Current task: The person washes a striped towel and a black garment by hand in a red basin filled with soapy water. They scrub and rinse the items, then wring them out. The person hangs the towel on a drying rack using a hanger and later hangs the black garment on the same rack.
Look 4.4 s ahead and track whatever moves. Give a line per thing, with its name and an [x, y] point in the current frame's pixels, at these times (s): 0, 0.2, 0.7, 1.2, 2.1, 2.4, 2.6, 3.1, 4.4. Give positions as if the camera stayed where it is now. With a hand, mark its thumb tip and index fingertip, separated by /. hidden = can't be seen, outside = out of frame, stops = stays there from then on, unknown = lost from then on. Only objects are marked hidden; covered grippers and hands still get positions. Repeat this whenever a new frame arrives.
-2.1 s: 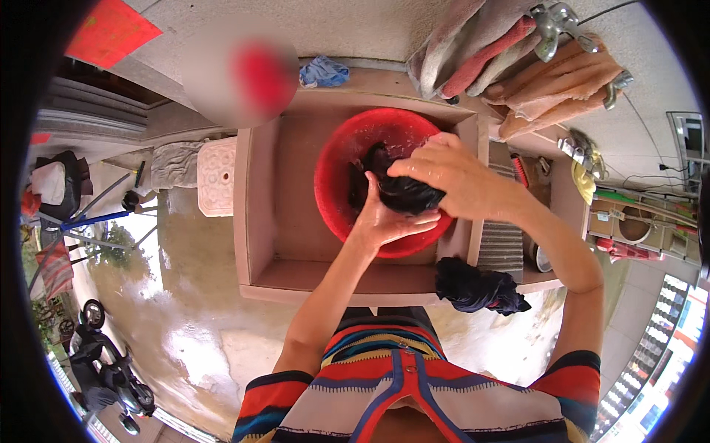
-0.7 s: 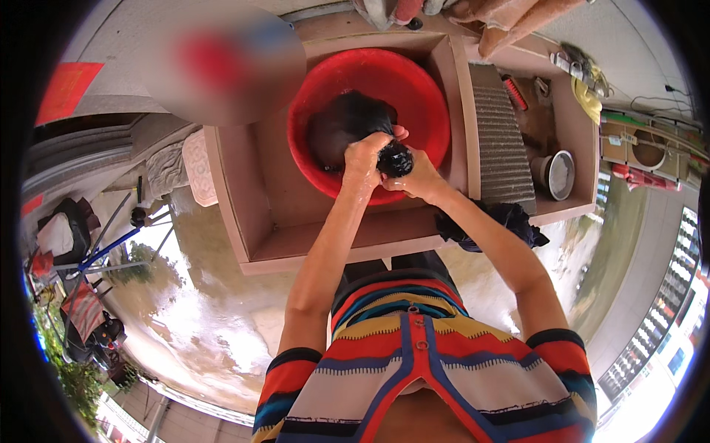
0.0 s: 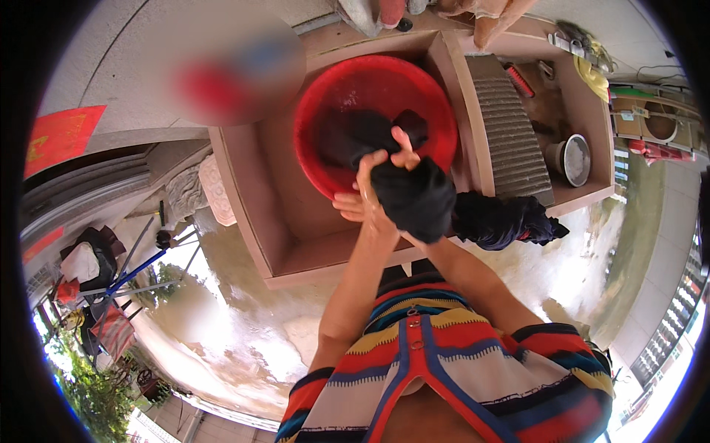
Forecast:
black garment: [399, 177] [378, 182] [382, 173] [354, 219] [359, 214] [348, 225] [350, 227] [385, 225] [357, 227]
left hand: [374, 158]/[392, 142] [358, 183]/[394, 179] [409, 188]/[398, 194] [376, 188]/[397, 199] [385, 230]/[390, 223] [368, 231]/[376, 221] [385, 223]/[388, 212] [389, 189]/[415, 195] [418, 183]/[378, 132]
right hand: [418, 168]/[384, 161] [389, 124]/[371, 121] [383, 153]/[398, 136] [378, 157]/[385, 177] [375, 149]/[396, 128] [366, 163]/[385, 139] [357, 168]/[371, 139] [440, 154]/[381, 154] [374, 161]/[373, 155]

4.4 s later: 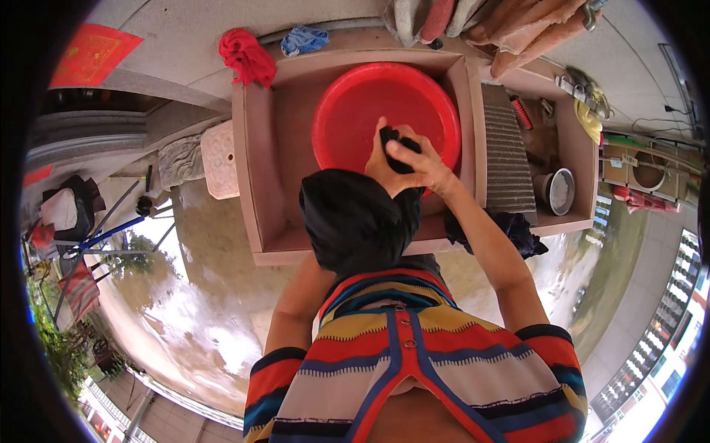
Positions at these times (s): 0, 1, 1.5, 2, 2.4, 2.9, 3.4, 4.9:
black garment: [364, 210] [383, 243] [427, 186] [479, 148] [493, 156] [482, 161] [479, 168] [289, 427]
left hand: [427, 180]/[397, 130] [435, 202]/[429, 185] [364, 172]/[383, 174] [480, 149]/[466, 130] [518, 208]/[525, 199] [510, 206]/[511, 201] [517, 209]/[522, 199] [280, 438]/[273, 432]
right hand: [394, 151]/[390, 148] [411, 275]/[362, 256] [484, 224]/[496, 196] [523, 118]/[521, 118] [488, 110]/[493, 107] [462, 120]/[468, 107] [454, 122]/[448, 113] [291, 422]/[273, 411]

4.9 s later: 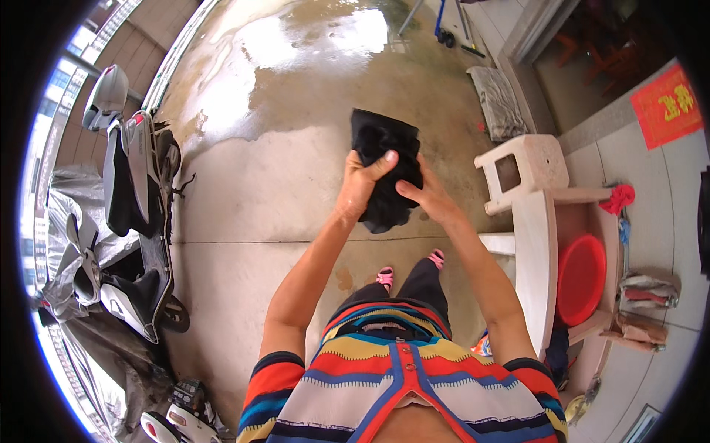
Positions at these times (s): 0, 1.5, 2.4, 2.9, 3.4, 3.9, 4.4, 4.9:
black garment: [385, 168] [213, 5] outside outside outside outside outside outside
left hand: [397, 149]/[396, 136] outside outside [211, 4]/outside outside outside outside outside
right hand: [404, 178]/[408, 150] outside outside outside outside outside outside outside

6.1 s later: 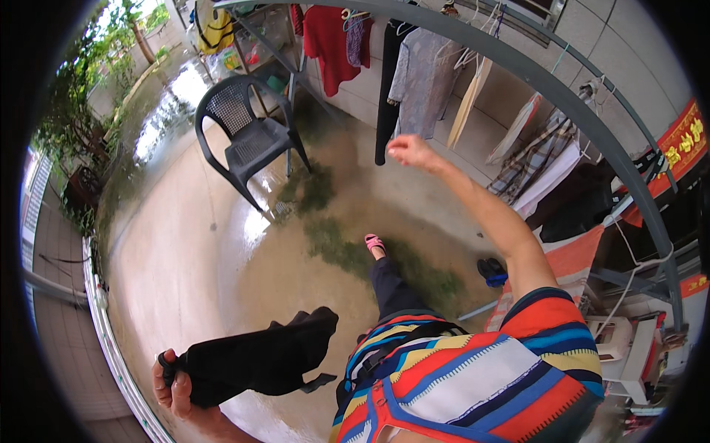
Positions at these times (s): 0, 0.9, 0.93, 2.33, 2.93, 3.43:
black garment: [253, 359] [265, 213] [268, 210] [277, 221] [281, 215] [279, 211]
white clothes hanger: [477, 39] [474, 29] [477, 30] [478, 27] [469, 32] [456, 30]
left hand: [180, 378]/[161, 355] [196, 233]/[184, 218] [197, 231]/[186, 216] [213, 220]/[208, 207] [220, 212]/[207, 199] [224, 206]/[214, 196]
right hand: [390, 151]/[389, 148] [462, 47]/[481, 48] [463, 46]/[480, 48] [472, 45]/[500, 30] [475, 25]/[490, 30] [453, 29]/[451, 33]

